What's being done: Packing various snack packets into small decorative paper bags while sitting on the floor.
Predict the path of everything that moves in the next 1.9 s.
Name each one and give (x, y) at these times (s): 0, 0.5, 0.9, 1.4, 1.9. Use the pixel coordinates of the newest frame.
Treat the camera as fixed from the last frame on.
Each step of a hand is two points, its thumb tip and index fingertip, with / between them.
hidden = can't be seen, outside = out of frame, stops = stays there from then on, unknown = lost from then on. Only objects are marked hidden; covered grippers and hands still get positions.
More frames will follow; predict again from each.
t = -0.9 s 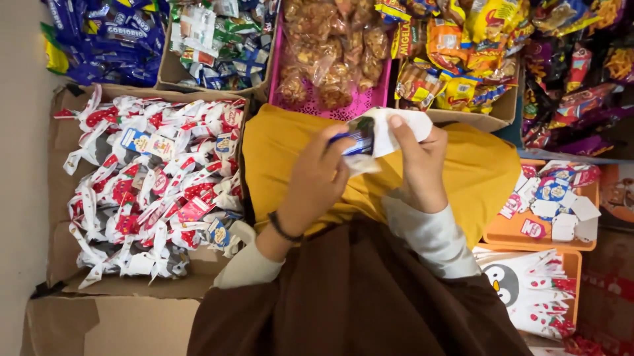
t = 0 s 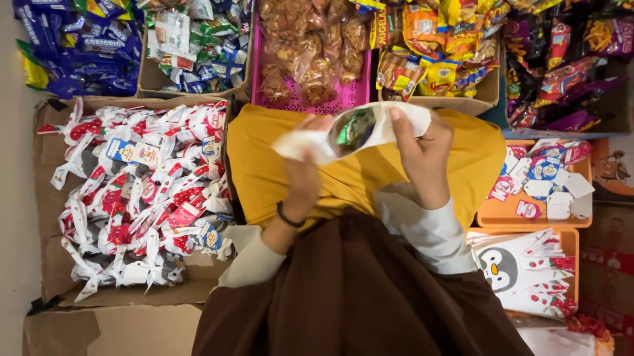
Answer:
white penguin gift bag: (362, 132) (382, 139) (436, 144) (454, 191) (469, 190)
bunch of green and blue snack packets: (352, 131) (386, 128) (427, 143) hidden hidden
left hand: (305, 149)/(310, 129) (395, 178)/(349, 98) (436, 164)/(429, 128) (456, 189)/(456, 176) (482, 172)/(474, 171)
right hand: (393, 108)/(389, 128) (413, 118)/(412, 145) (511, 180)/(534, 132) (459, 196)/(478, 179) (494, 185)/(504, 175)

